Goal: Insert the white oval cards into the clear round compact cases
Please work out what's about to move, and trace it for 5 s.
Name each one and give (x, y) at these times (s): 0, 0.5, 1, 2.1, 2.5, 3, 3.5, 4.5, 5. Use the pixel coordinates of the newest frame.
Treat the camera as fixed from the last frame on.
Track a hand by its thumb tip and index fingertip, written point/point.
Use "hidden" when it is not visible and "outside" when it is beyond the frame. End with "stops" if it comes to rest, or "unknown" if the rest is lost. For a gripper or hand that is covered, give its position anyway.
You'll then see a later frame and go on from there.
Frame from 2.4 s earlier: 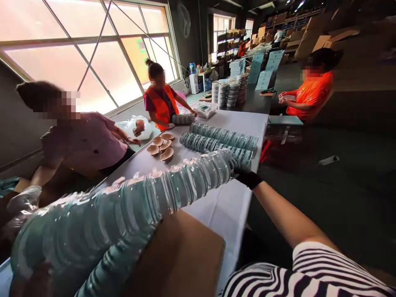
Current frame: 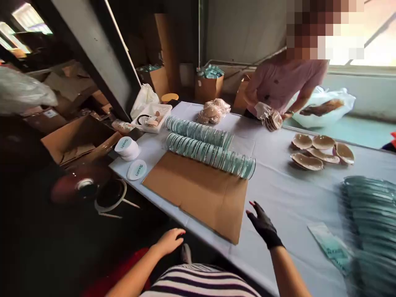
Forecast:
row of clear round compact cases: (209, 155) (211, 156) (212, 157) (189, 190) (184, 185) (181, 186) (175, 181) (182, 187) (182, 186)
left hand: (182, 241)/(186, 235) (169, 156)/(165, 152) (171, 140)/(172, 144) (150, 164)/(155, 163) (151, 163)/(157, 162) (150, 163)/(157, 161) (154, 171)/(159, 167) (154, 171)/(159, 167) (161, 180)/(168, 173)

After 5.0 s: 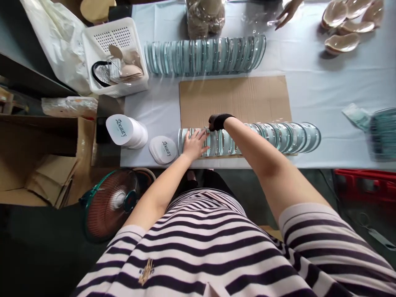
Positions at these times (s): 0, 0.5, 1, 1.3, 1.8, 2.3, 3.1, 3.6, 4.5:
left hand: (209, 147)/(211, 135) (209, 146)/(210, 133) (208, 146)/(208, 133) (222, 145)/(222, 131) (222, 144)/(222, 131) (220, 146)/(220, 131) (234, 145)/(233, 132) (233, 146)/(233, 131) (247, 146)/(245, 129)
right hand: (211, 131)/(211, 130) (211, 147)/(211, 145) (211, 162)/(210, 158) (225, 129)/(226, 127) (225, 140)/(225, 139) (222, 161)/(220, 159) (238, 138)/(236, 136) (233, 160)/(231, 158) (250, 154)/(248, 153)

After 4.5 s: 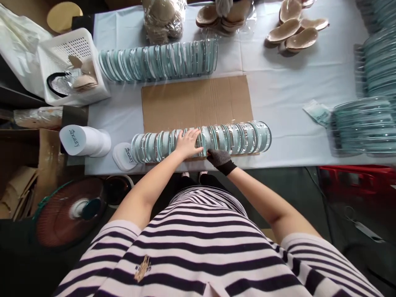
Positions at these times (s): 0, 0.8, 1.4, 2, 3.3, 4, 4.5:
left hand: (202, 148)/(201, 131) (216, 145)/(214, 130) (216, 146)/(214, 130) (230, 145)/(228, 129) (242, 145)/(241, 129) (243, 147)/(241, 130) (258, 143)/(256, 125)
right hand: (208, 155)/(208, 154) (215, 130)/(216, 127) (219, 161)/(218, 159) (229, 128)/(228, 127) (241, 127)/(240, 125) (239, 158)/(239, 156) (265, 129)/(264, 129)

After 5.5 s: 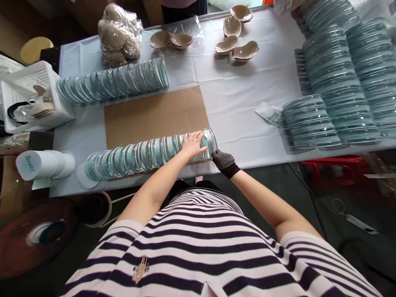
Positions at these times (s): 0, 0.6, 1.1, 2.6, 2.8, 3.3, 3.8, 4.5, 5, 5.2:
small stack of white oval cards: (88, 174) (88, 174) (88, 174) (84, 171) (73, 167) (127, 145) (202, 129) (206, 119) stops
white oval card: hidden hidden hidden hidden hidden hidden (236, 151) (215, 145) hidden hidden
left hand: (207, 147)/(204, 134) (207, 147)/(205, 134) (160, 163)/(165, 151) (72, 180)/(79, 175) (53, 181)/(64, 171) (118, 153)/(123, 146) (199, 135)/(200, 129) (204, 124)/(205, 118) stops
right hand: (213, 157)/(213, 156) (214, 161)/(213, 161) (212, 162)/(211, 163) (76, 177)/(78, 160) (63, 164)/(77, 159) (131, 153)/(136, 136) (243, 160)/(239, 162) (218, 152)/(220, 153) (213, 154)/(212, 155) (210, 150)/(209, 152)

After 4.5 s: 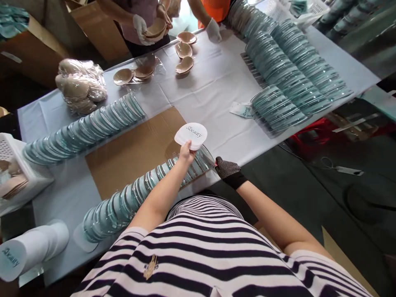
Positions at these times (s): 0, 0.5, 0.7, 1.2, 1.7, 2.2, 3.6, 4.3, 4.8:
small stack of white oval cards: (191, 135) (193, 136) (194, 136) (186, 145) (183, 141) (184, 142) (179, 153) (170, 148) (170, 148)
white oval card: hidden hidden hidden (190, 141) (206, 178) hidden hidden hidden hidden
white oval card: hidden hidden hidden hidden hidden hidden (180, 151) (189, 172) hidden
left hand: (191, 141)/(190, 135) (193, 140)/(191, 134) (194, 140)/(192, 135) (190, 153)/(188, 148) (183, 146)/(180, 140) (183, 147)/(182, 141) (180, 161)/(180, 156) (170, 152)/(169, 147) (171, 153)/(169, 148)
right hand: (214, 162)/(216, 162) (209, 165)/(209, 166) (206, 163)/(206, 164) (198, 151)/(199, 143) (215, 185)/(214, 182) (203, 172)/(205, 172) (188, 159)/(189, 153) (192, 176)/(196, 174) (190, 175)/(192, 175)

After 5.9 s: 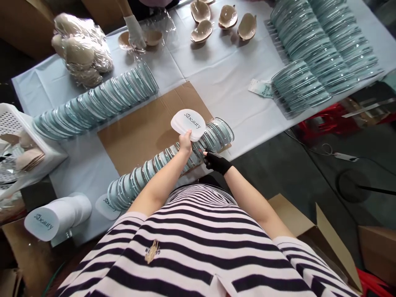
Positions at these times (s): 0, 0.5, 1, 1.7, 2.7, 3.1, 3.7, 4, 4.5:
small stack of white oval cards: (188, 125) (187, 134) (181, 133) (176, 134) (175, 140) (169, 141) (164, 143) stops
white oval card: hidden (191, 133) (218, 136) hidden hidden hidden hidden hidden hidden
white oval card: hidden hidden hidden hidden (179, 138) (204, 142) hidden hidden hidden
left hand: (191, 129)/(189, 125) (191, 141)/(190, 136) (181, 139)/(179, 133) (178, 139)/(175, 133) (178, 146)/(177, 140) (170, 148)/(168, 141) (165, 147)/(163, 141) stops
right hand: (203, 153)/(200, 155) (196, 139)/(203, 125) (219, 146)/(220, 142) (204, 162)/(205, 162) (194, 143)/(198, 132) (205, 155)/(208, 148) (188, 168)/(194, 165) (188, 164)/(190, 163) (185, 155)/(186, 153)

